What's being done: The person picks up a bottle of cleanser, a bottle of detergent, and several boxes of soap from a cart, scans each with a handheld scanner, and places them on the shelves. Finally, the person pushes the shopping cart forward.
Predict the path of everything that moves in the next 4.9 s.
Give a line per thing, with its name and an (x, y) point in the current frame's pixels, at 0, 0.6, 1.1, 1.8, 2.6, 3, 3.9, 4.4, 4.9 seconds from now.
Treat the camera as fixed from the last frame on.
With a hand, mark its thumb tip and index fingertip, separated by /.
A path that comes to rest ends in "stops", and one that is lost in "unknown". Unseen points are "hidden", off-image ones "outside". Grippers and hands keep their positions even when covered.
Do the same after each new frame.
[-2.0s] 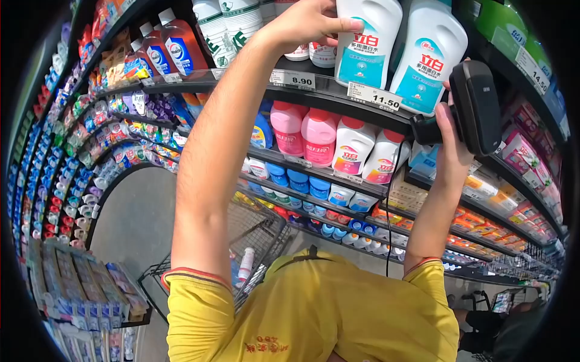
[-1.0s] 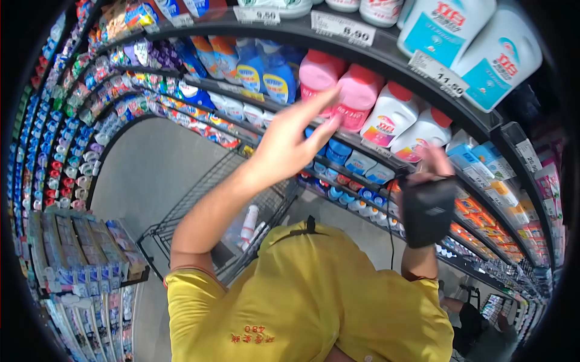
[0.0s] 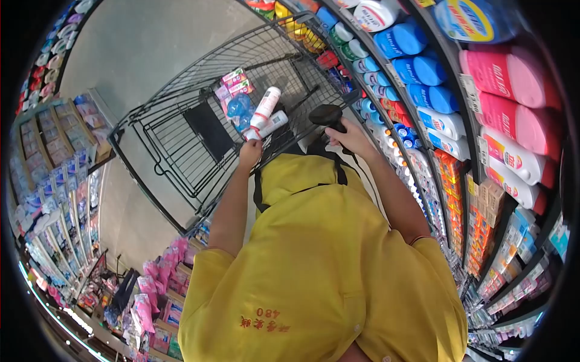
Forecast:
black handheld barcode scanner: (327, 118) (303, 121) (304, 119) (318, 100) (388, 102) (443, 130) (452, 210) (459, 200) (441, 157)
white AXE cleanser bottle with red cap: (265, 109) (264, 106) (270, 105) (264, 102) (315, 148) (321, 161) (271, 152) (286, 149) (375, 119)
left hand: (260, 142)/(261, 145) (260, 122)/(250, 120) (274, 121)/(256, 123) (267, 113)/(257, 115) (287, 184)/(267, 125) (353, 199)/(355, 132) (329, 180)/(303, 91) (356, 169)/(328, 83) (387, 154)/(360, 97)
right hand: (328, 130)/(329, 125) (304, 129)/(306, 131) (305, 126)/(307, 130) (313, 111)/(313, 111) (369, 125)/(368, 100) (407, 171)/(409, 115) (418, 228)/(425, 218) (432, 224)/(437, 183) (423, 180)/(412, 148)

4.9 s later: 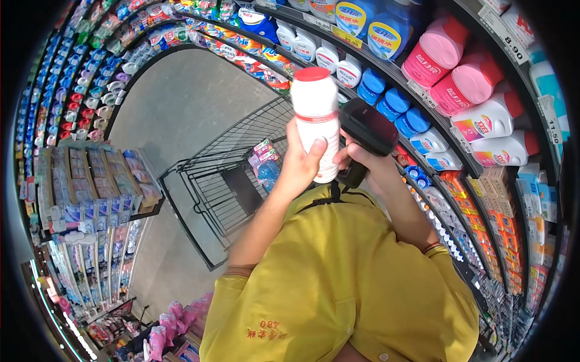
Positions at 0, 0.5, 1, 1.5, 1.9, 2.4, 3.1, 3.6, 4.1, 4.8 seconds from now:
black handheld barcode scanner: (367, 131) (355, 135) (357, 130) (362, 121) (376, 126) (409, 116) (373, 136) (367, 140) (360, 142) (359, 142)
white AXE cleanser bottle with red cap: (316, 125) (322, 150) (331, 154) (333, 156) (341, 153) (363, 120) (346, 154) (338, 159) (328, 163) (327, 161)
left hand: (322, 139)/(304, 115) (336, 164)/(340, 140) (339, 184)/(339, 149) (339, 186)/(336, 149) (349, 182)/(340, 152) (367, 157)/(346, 121) (351, 169)/(342, 142) (345, 184)/(342, 153) (338, 181)/(339, 164) (337, 180)/(334, 162)
right hand: (354, 149)/(346, 135) (349, 144)/(342, 143) (344, 139)/(341, 142) (346, 142)/(350, 139) (357, 143)/(362, 141) (383, 130)/(385, 124) (356, 153)/(361, 146) (351, 157)/(351, 142) (345, 159)/(344, 145) (344, 156)/(348, 146)

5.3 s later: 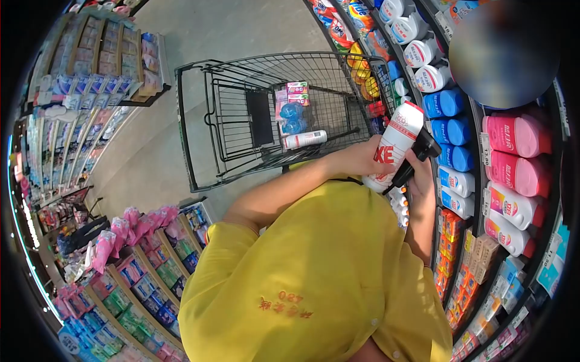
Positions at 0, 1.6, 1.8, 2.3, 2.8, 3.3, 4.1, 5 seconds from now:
black handheld barcode scanner: (421, 148) hidden (531, 267) (527, 258) hidden hidden (379, 146) (355, 135)

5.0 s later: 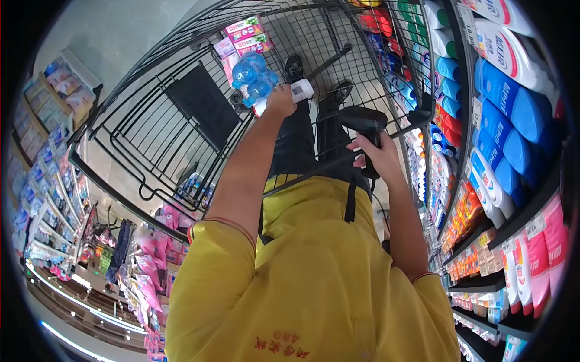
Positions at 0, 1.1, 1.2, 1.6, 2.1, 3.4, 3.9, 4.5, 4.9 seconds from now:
black handheld barcode scanner: (364, 125) (406, 156) (432, 174) (469, 234) (481, 276) (460, 315) (457, 314) outside hidden
white AXE cleanser bottle with red cap: (288, 95) (295, 152) (339, 212) (404, 276) (424, 313) (422, 326) (431, 338) outside hidden
left hand: (294, 104)/(287, 87) (311, 151)/(288, 131) (360, 217)/(351, 181) (406, 283)/(415, 244) (421, 326)/(449, 275) (422, 334)/(449, 298) (443, 359)/(471, 303) unknown
right hand: (360, 136)/(361, 135) (401, 173)/(391, 160) (421, 191)/(415, 175) (449, 253)/(457, 227) (461, 288)/(477, 268) (443, 319)/(466, 313) (432, 315)/(455, 324) unknown

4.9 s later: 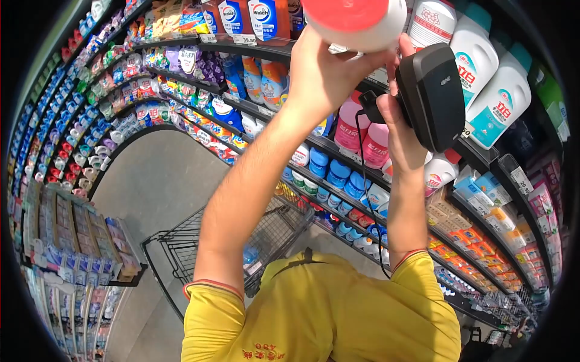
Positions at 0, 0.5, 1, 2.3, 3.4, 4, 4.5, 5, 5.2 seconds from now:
black handheld barcode scanner: (429, 98) (426, 133) (411, 143) (356, 256) (353, 278) (321, 288) (343, 304) (362, 314) (367, 315)
black wire shopping cart: (249, 244) (249, 244) (249, 244) (234, 250) (230, 278) (264, 301) (282, 320) (301, 332) (306, 334)
white AXE cleanser bottle with red cap: (355, 20) (391, 23) (391, 30) hidden hidden hidden hidden hidden hidden
left hand: (378, 54)/(374, 31) (405, 48)/(384, 24) (403, 46)/(374, 38) (238, 300)/(230, 294) (255, 309)/(255, 305) (280, 342)/(278, 339) (298, 359)/(297, 355) outside outside
right hand: (379, 97)/(382, 81) (381, 130)/(405, 90) (371, 144)/(380, 117) (352, 260)/(353, 261) (349, 284)/(351, 283) (328, 296)/(324, 285) (346, 312)/(347, 304) (364, 323)/(366, 311) (369, 324)/(370, 315)

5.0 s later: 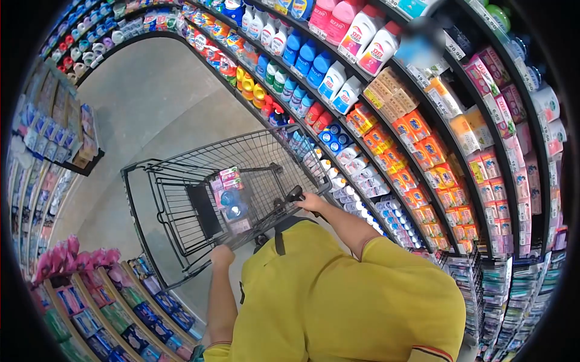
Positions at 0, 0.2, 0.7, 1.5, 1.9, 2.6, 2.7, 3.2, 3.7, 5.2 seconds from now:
black handheld barcode scanner: (295, 195) (301, 200) (311, 196) (304, 175) (303, 168) (301, 162) (302, 162) (305, 161) (312, 135) (361, 87)
black wire shopping cart: (227, 199) (231, 206) (243, 207) (236, 194) (233, 188) stops
twin pack of blue detergent bottles: (233, 205) (233, 205) (233, 205) (233, 205) (233, 205) (233, 205) (242, 195) (241, 200) (251, 178) (295, 118)
left hand: (228, 253)/(228, 252) (234, 260)/(234, 257) (250, 264)/(246, 261) (243, 247)/(241, 244) (238, 237)/(239, 234) (234, 185)/(232, 192) (234, 184)/(230, 193) (244, 184)/(236, 188) (252, 158)/(248, 161) (308, 97)/(310, 98)
right hand: (296, 205)/(301, 197) (302, 210)/(305, 205) (313, 205)/(315, 201) (305, 182)/(308, 181) (303, 173)/(307, 174) (301, 166)/(303, 168) (303, 167)/(306, 169) (304, 163)/(307, 166) (308, 138)/(309, 143) (354, 88)/(345, 84)

